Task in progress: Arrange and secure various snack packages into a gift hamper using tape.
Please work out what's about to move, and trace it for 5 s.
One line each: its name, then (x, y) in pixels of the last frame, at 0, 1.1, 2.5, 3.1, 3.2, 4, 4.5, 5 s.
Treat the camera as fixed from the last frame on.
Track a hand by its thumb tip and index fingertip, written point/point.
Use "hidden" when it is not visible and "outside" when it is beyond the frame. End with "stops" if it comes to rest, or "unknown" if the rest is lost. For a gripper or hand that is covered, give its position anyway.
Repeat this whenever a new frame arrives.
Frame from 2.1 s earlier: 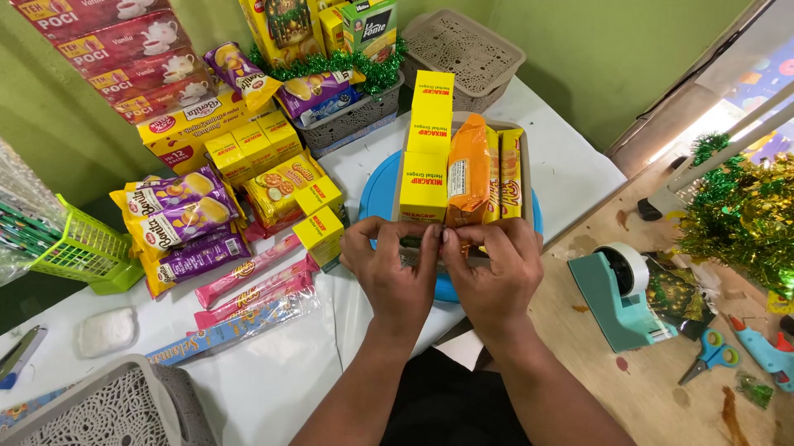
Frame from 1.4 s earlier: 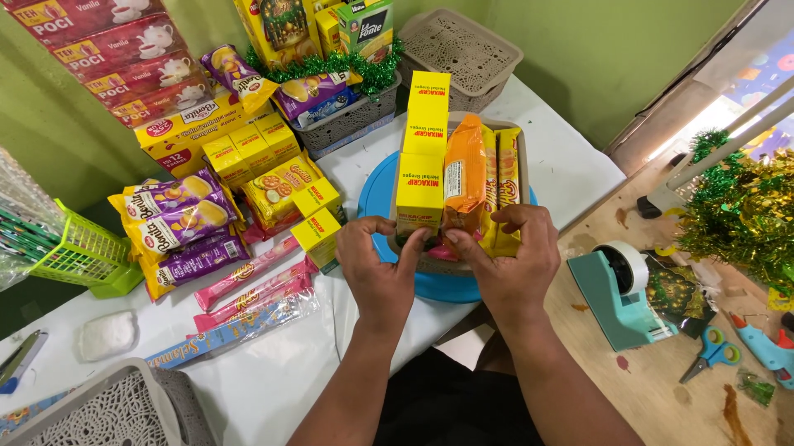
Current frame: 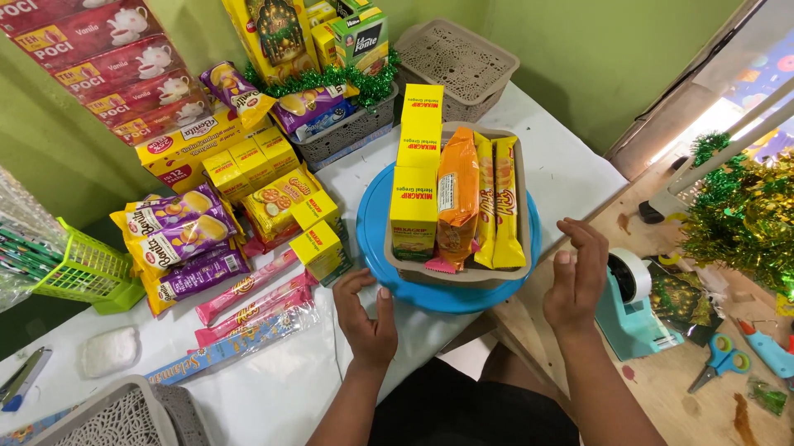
beige basket filled with snacks: (458, 208) (451, 203) (450, 197) (451, 196) (451, 195) (448, 188) stops
left hand: (379, 289)/(373, 285) (391, 283)/(378, 262) (388, 278)/(368, 254) (392, 279)/(380, 258) (392, 280)/(386, 260) stops
right hand: (569, 253)/(560, 227) (523, 269)/(526, 239) (523, 275)/(520, 260) (510, 278)/(513, 258) (506, 280)/(509, 262) (439, 353)/(432, 322) (448, 341)/(442, 318) (456, 330)/(450, 311)

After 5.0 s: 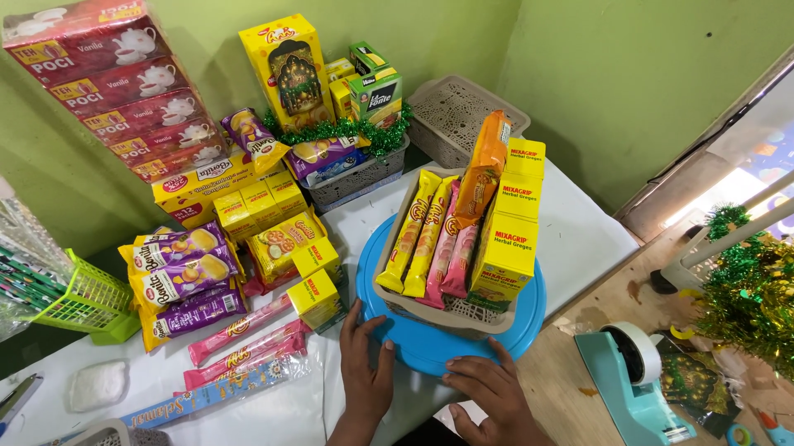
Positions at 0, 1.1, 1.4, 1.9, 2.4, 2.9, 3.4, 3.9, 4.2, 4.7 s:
round blue turntable: (450, 291) (450, 294) (451, 293) (452, 294) (451, 295) (452, 295) (462, 295) (470, 299) (468, 300) (464, 297)
left hand: (386, 340)/(382, 319) (388, 344)/(388, 325) (387, 341)/(388, 325) (386, 340)/(386, 324) (392, 347)/(394, 335) (410, 358)/(405, 341) (445, 376)/(440, 356) (493, 391)/(489, 360) (516, 399)/(507, 359) (505, 402)/(502, 374)
right hand: (449, 403)/(445, 381) (507, 345)/(510, 329) (518, 337)/(524, 313) (513, 335)/(529, 302) (515, 338)/(529, 309) (518, 338)/(531, 309) (530, 338)/(535, 312) (531, 338)/(537, 310) (530, 336)/(537, 308) (519, 339)/(526, 308)

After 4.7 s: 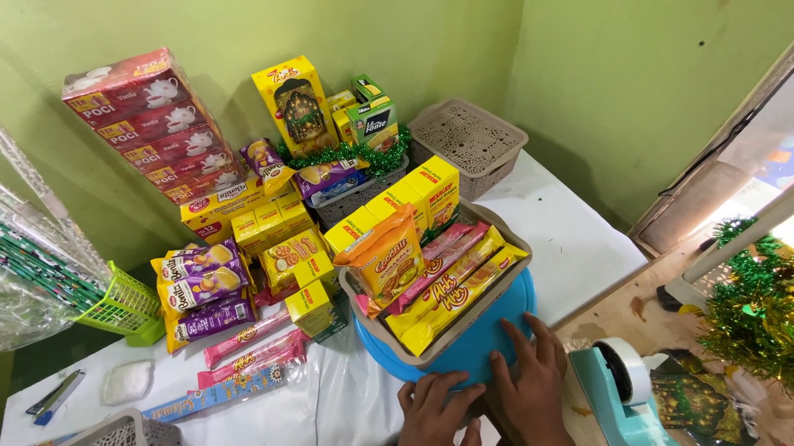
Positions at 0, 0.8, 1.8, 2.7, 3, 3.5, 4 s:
beige basket filled with snacks: (434, 275) (432, 278) (432, 276) (441, 255) (441, 245) stops
round blue turntable: (443, 310) (436, 312) (431, 314) (439, 288) (438, 279) (434, 283) (431, 282)
left hand: (479, 415)/(478, 387) (361, 336)/(346, 301) (354, 313)/(342, 281) (362, 286)/(350, 257) (366, 274)/(356, 247) (363, 280)/(351, 253) (361, 280)/(351, 253)
right hand: (496, 352)/(506, 321) (524, 262)/(521, 234) (516, 292)/(510, 283) (510, 278)/(510, 268) (512, 272)/(513, 259) (516, 279)/(505, 260) (503, 301)/(511, 274)

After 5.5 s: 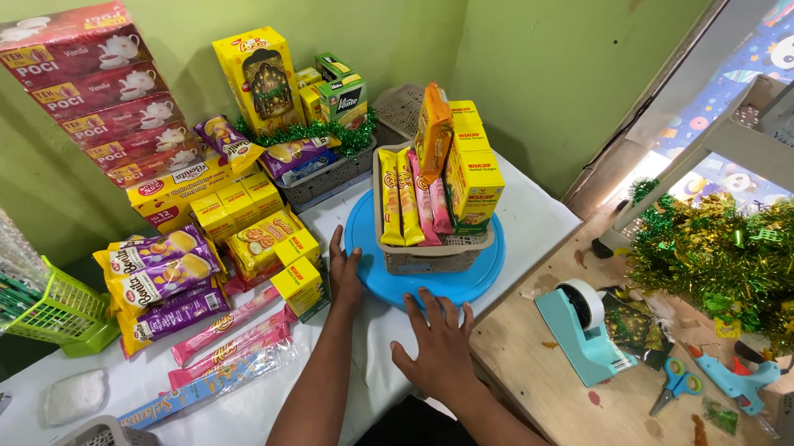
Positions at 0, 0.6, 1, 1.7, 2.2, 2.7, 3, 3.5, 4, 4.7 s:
round blue turntable: (424, 244) (423, 244) (425, 244) (424, 248) (426, 248) (437, 248) (438, 245) (427, 243) (408, 251) (420, 249)
yellow Goodbis biscuit pack: (266, 238) (266, 238) (266, 238) (266, 238) (266, 238) (266, 238) (263, 239) (268, 239) (241, 197) (464, 138)
left hand: (356, 247)/(338, 225) (357, 248)/(340, 226) (355, 248)/(338, 226) (352, 253)/(335, 226) (351, 254)/(334, 227) (337, 264)/(336, 245) (332, 265)/(321, 245) (340, 255)/(323, 239) (345, 254)/(332, 228) (352, 256)/(338, 229)
right hand: (394, 344)/(408, 298) (372, 343)/(384, 298) (407, 338)/(416, 298) (480, 278)/(486, 259) (481, 289)/(488, 263) (279, 273)/(278, 247) (237, 227)/(267, 208) (239, 240)/(278, 213) (225, 205)/(229, 175) (447, 147)/(473, 113)

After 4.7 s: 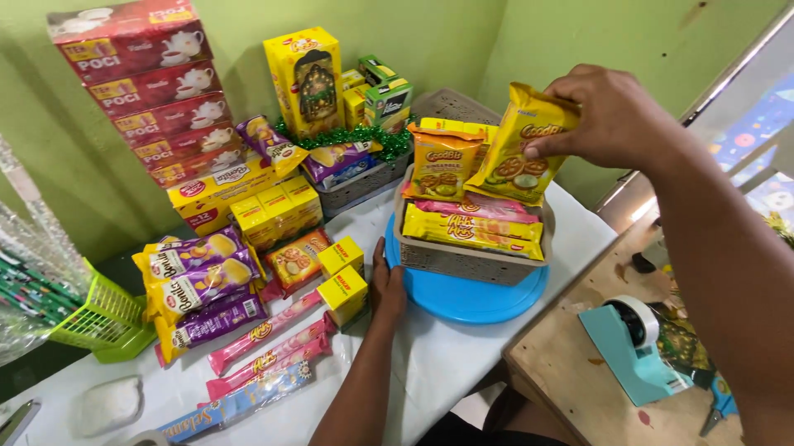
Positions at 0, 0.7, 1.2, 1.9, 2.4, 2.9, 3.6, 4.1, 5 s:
yellow Goodbis biscuit pack: (524, 146) (505, 172) stops
right hand: (524, 157)/(549, 122) (509, 179)/(515, 145) (512, 181)/(510, 136) (514, 184)/(509, 144) (515, 182)/(511, 139) (520, 178)/(536, 112) (531, 298)/(537, 265) (521, 322)/(529, 277) (447, 373)/(449, 318)

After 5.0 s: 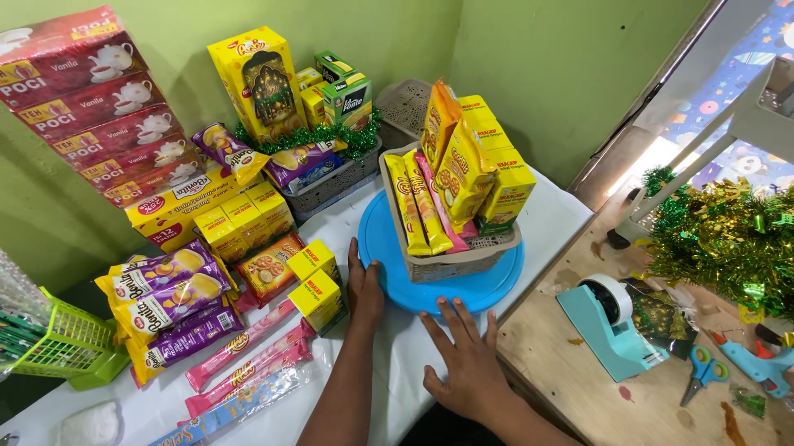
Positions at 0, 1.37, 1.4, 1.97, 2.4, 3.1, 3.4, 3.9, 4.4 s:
round blue turntable: (440, 248) (446, 246) (447, 246) (452, 249) (451, 251) (449, 248) (451, 248) (466, 247) (466, 247)
left hand: (372, 259)/(352, 238) (375, 260)/(356, 236) (375, 261)/(357, 237) (377, 263)/(358, 239) (379, 265)/(359, 240) (382, 267)/(362, 242) (388, 277)/(365, 252) (424, 307)/(386, 288) (581, 379)/(593, 350)
right hand: (427, 369)/(423, 314) (388, 334)/(383, 291) (392, 335)/(387, 292) (458, 338)/(456, 301) (498, 310)/(499, 284) (623, 340)/(614, 330) (674, 333)/(665, 336) (652, 342)/(655, 353) (651, 342)/(664, 358)

